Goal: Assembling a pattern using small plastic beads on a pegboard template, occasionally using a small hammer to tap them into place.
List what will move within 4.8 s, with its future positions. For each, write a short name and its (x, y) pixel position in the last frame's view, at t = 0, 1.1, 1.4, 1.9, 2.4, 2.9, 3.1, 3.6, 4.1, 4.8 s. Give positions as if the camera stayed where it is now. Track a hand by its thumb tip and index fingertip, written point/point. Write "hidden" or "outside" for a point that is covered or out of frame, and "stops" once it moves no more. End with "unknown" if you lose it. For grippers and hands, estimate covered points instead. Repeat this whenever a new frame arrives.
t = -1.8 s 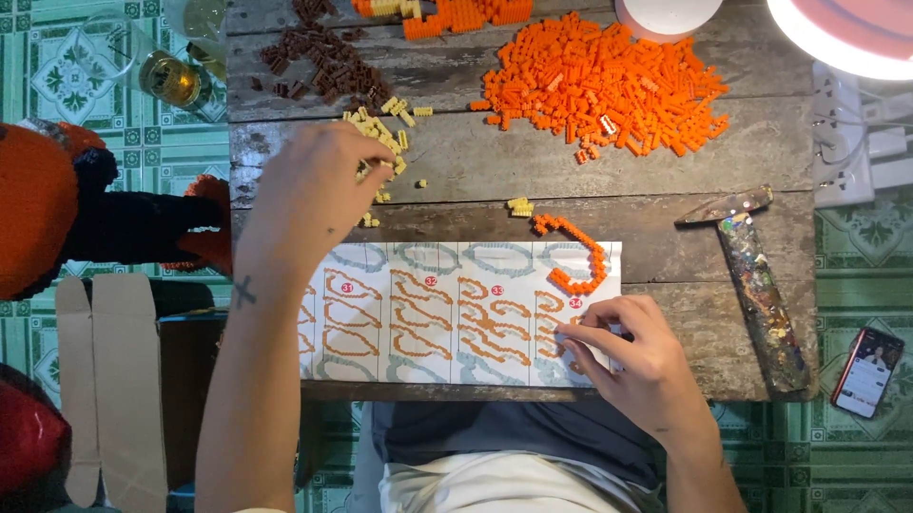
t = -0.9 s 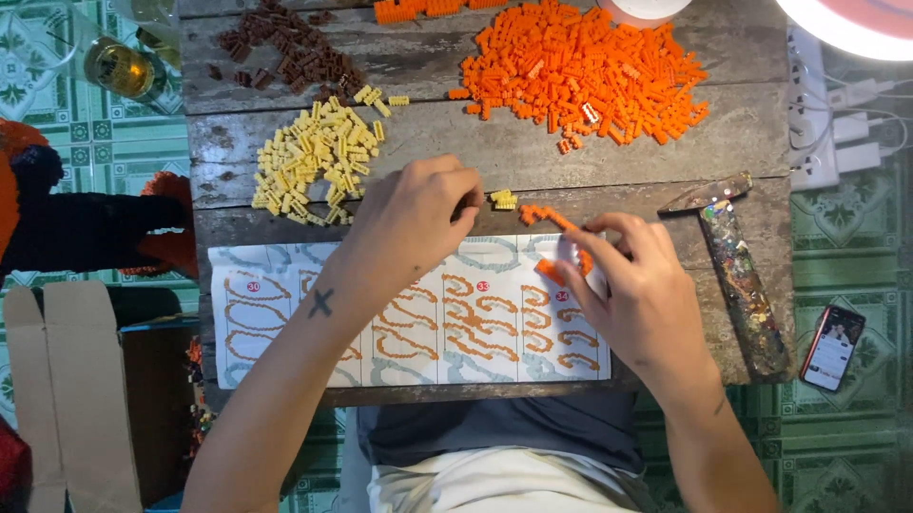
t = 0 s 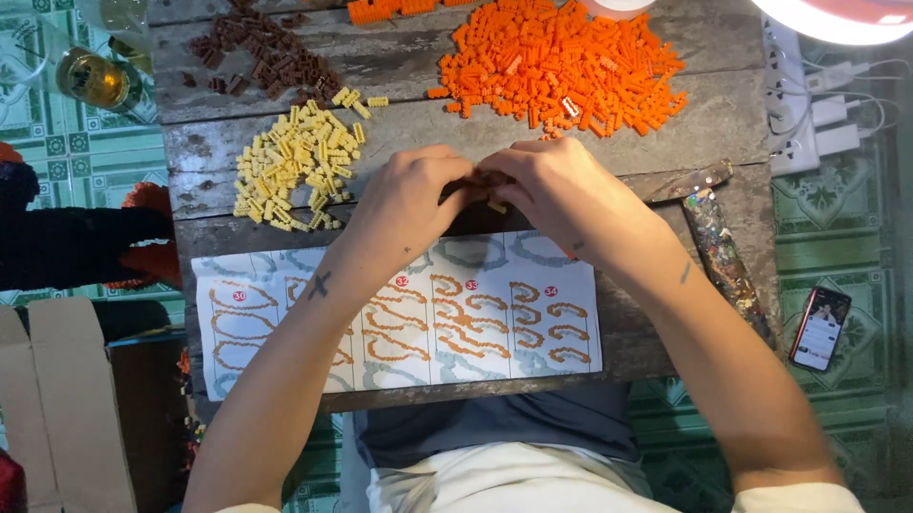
left hand: (468, 184)/(475, 186) (467, 167)/(475, 162) (472, 175)/(477, 169) (474, 173)/(476, 170) (474, 175)/(478, 170) (471, 172)/(475, 171) (471, 175)/(475, 172) (471, 176)/(475, 174) (469, 175)/(473, 170) (458, 171)/(471, 157)
right hand: (501, 190)/(492, 175) (508, 182)/(507, 178) (505, 183)/(504, 179) (505, 182)/(502, 178) (509, 182)/(506, 175) (505, 182)/(505, 176) (505, 181)/(504, 175) (507, 182)/(505, 173) (503, 181)/(499, 174) (472, 201)/(474, 195)

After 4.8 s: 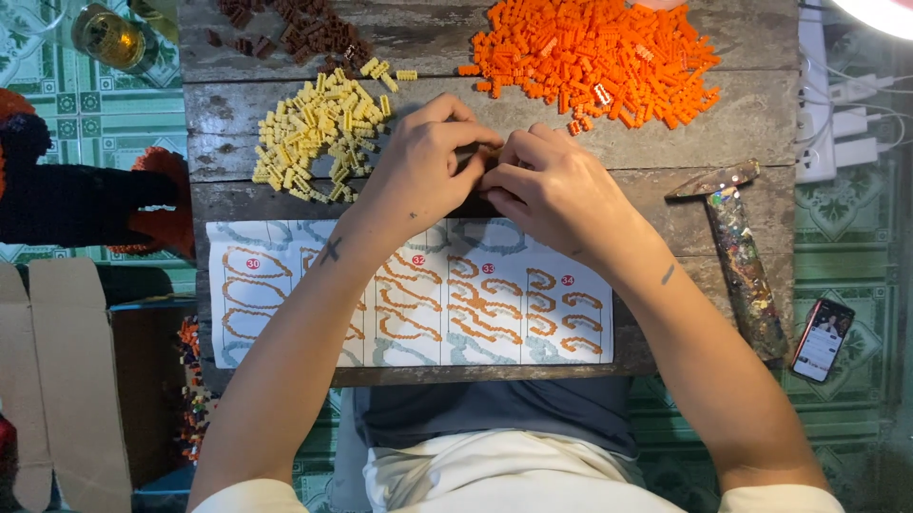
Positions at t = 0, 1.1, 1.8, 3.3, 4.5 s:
small yellow brick strip: hidden (494, 154) (502, 151) (484, 159) (515, 133)
left hand: (482, 159)/(497, 145) (491, 160)/(498, 149) (490, 153)/(500, 146) (492, 164)/(493, 148) (507, 148)/(514, 133)
right hand: (494, 190)/(497, 184) (535, 173)/(525, 144) (531, 169)/(524, 157) (519, 193)/(518, 182) (528, 143)/(531, 137)

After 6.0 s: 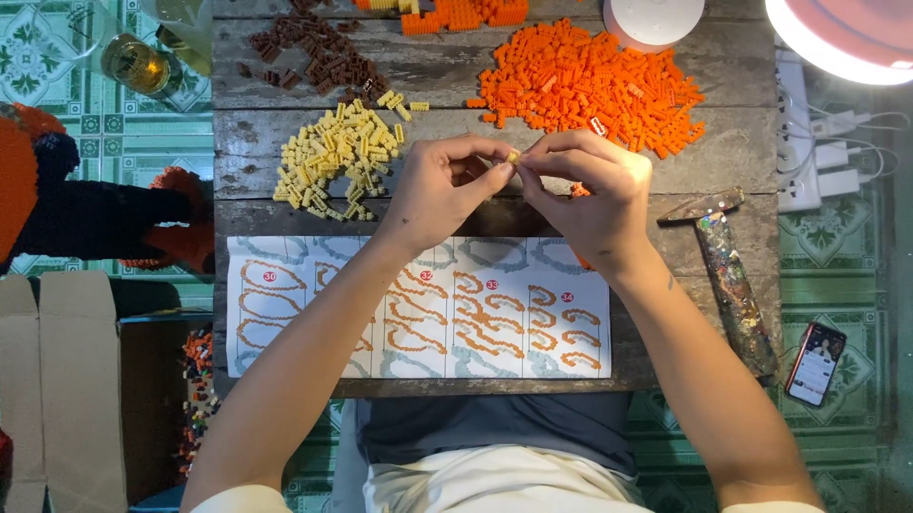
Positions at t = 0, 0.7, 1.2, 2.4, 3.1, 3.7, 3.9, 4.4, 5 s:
curved orange brick piece: (583, 254) (583, 254) (583, 254) (606, 218) (558, 269) (559, 278) (566, 281) (550, 278) (535, 279)
small yellow brick strip: (514, 158) (512, 159) (514, 165) (531, 328) (567, 304) (591, 287) (593, 281) (528, 297) (523, 295)
left hand: (507, 170)/(513, 156) (505, 170)/(512, 160) (508, 176)/(516, 162) (533, 206)/(544, 203) (496, 296)/(505, 268) (497, 296)/(506, 273) (502, 309)/(512, 286) stops
right hand: (522, 166)/(525, 164) (526, 167)/(527, 168) (525, 173)/(525, 172) (543, 343)/(551, 330) (577, 319)/(576, 312) (601, 304)/(601, 288) (603, 299)/(603, 287) (542, 326)/(536, 304) (541, 316)/(534, 300)

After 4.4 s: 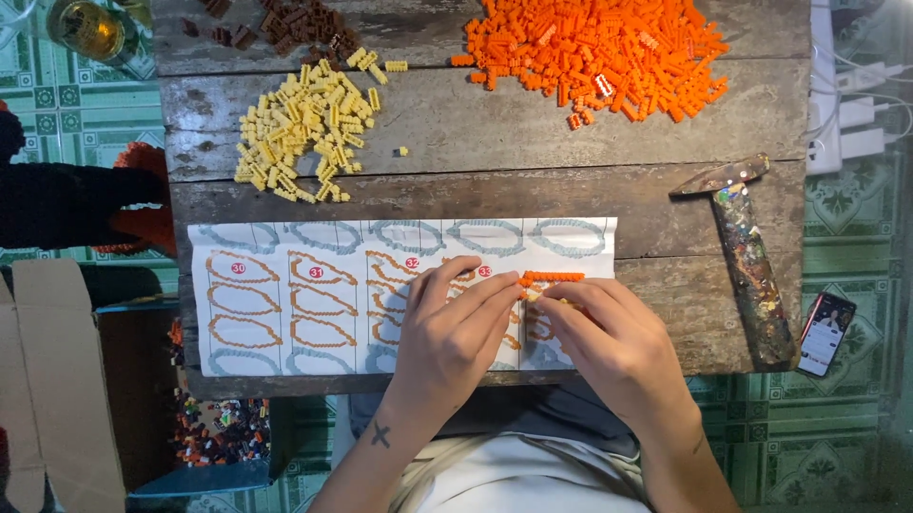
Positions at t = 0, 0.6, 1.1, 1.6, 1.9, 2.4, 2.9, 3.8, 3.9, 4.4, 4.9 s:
curved orange brick piece: (558, 276) (540, 277) (535, 277) (571, 283) (574, 282) (566, 289) (566, 302) (571, 285) (573, 287) stops
small yellow brick strip: (532, 295) (526, 292) (537, 294) (548, 296) (550, 295) (543, 300) (543, 305) (547, 285) (549, 287) stops
left hand: (507, 308)/(517, 287) (505, 312)/(518, 287) (507, 309)/(518, 285) (506, 313)/(520, 291) (506, 316)/(520, 291) (542, 348)/(541, 336) (533, 333)/(534, 313) (554, 335)/(543, 306) stops
right hand: (548, 327)/(541, 305) (546, 316)/(539, 300) (550, 325)/(529, 299) (612, 299)/(595, 284) (608, 301)/(596, 270) (571, 314)/(577, 281) (575, 329)/(587, 302) (558, 308)/(563, 289) (559, 307)/(563, 291) (551, 318)/(559, 291) (552, 315)/(560, 293)

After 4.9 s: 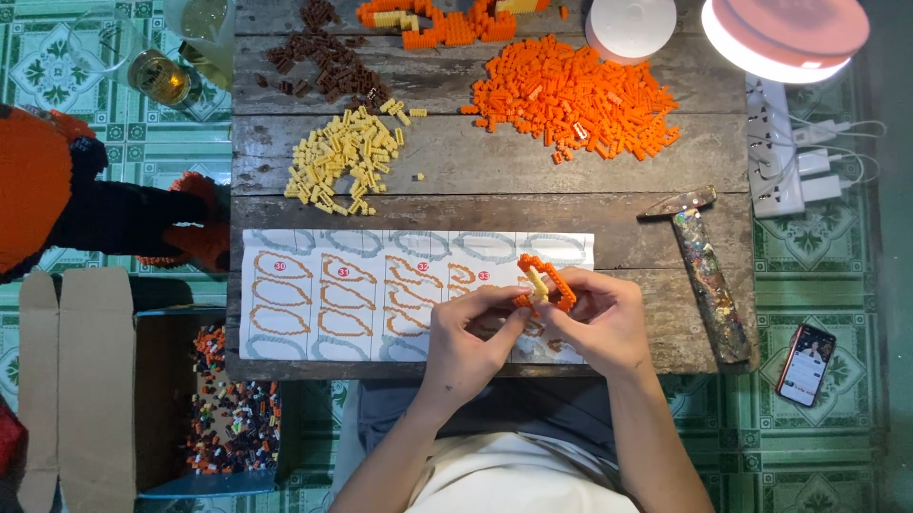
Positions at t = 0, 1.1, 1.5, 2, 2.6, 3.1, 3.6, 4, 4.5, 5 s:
curved orange brick piece: (552, 276) (554, 275) (555, 271) (554, 268) (555, 264) (553, 265) (555, 267) (556, 268) (536, 251) (544, 270)
small yellow brick strip: (536, 281) (538, 280) (539, 275) (538, 272) (538, 269) (536, 271) (538, 273) (539, 272) (518, 254) (531, 275)
left hand: (529, 316)/(529, 292) (531, 315)/(530, 291) (527, 312)/(527, 289) (527, 315)/(526, 286) (529, 314)/(524, 287) (531, 312)/(525, 288) (529, 310)/(526, 287) (529, 309)/(527, 286) (525, 301)/(519, 272) (443, 164)/(443, 153)
right hand: (535, 310)/(542, 290) (535, 311)/(542, 293) (538, 306)/(545, 288) (537, 307)/(545, 290) (537, 303)/(545, 287) (534, 303)/(543, 284) (536, 307)/(542, 285) (536, 303)/(543, 282) (536, 315)/(550, 247) (553, 323)/(559, 260)

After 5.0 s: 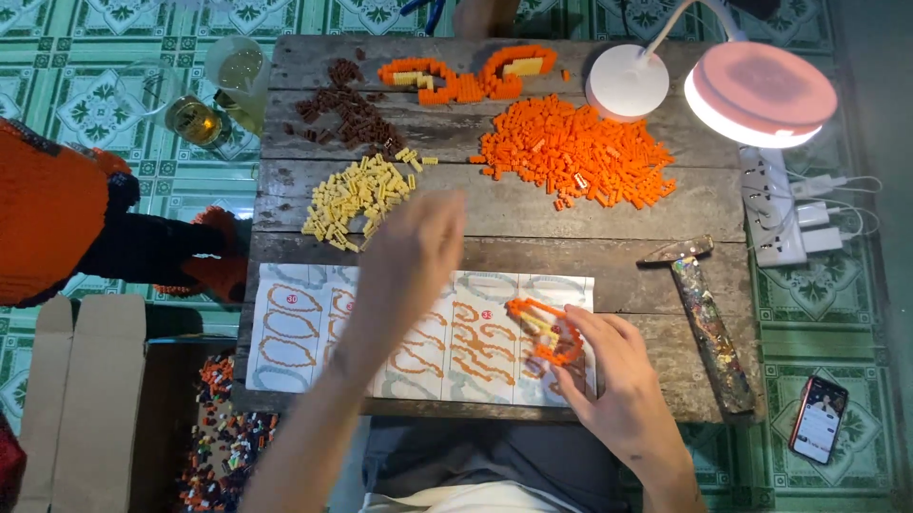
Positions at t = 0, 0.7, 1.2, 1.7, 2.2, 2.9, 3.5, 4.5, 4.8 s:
curved orange brick piece: (551, 322) (550, 333) (578, 356) (505, 303) (494, 296) (500, 295) stops
small yellow brick strip: (538, 326) (534, 336) (563, 348) (491, 313) (484, 309) (488, 309) (488, 309) hidden hidden
large orange and yellow brick assembly: (466, 84) (466, 59) (548, 317) (543, 317) (538, 314) (535, 319) (537, 323) (527, 325) (526, 325)
small paint-speckled hammer: (702, 313) (702, 313) (702, 313) (702, 313) (702, 313) (702, 313) (704, 309) (487, 331) (483, 331)
left hand: (459, 219)/(459, 209) (428, 92)/(414, 26) (510, 345)/(502, 269) (481, 333)/(481, 283) (472, 318)/(475, 286) (470, 318)/(475, 286) (467, 317)/(463, 285) stops
right hand: (559, 376)/(566, 313) (555, 381)/(562, 330) (583, 397)/(593, 350) (531, 356)/(523, 307) (517, 353)/(507, 299) (714, 337)/(726, 294) (714, 349)/(739, 299) (534, 390)/(513, 332) (530, 390)/(509, 331)

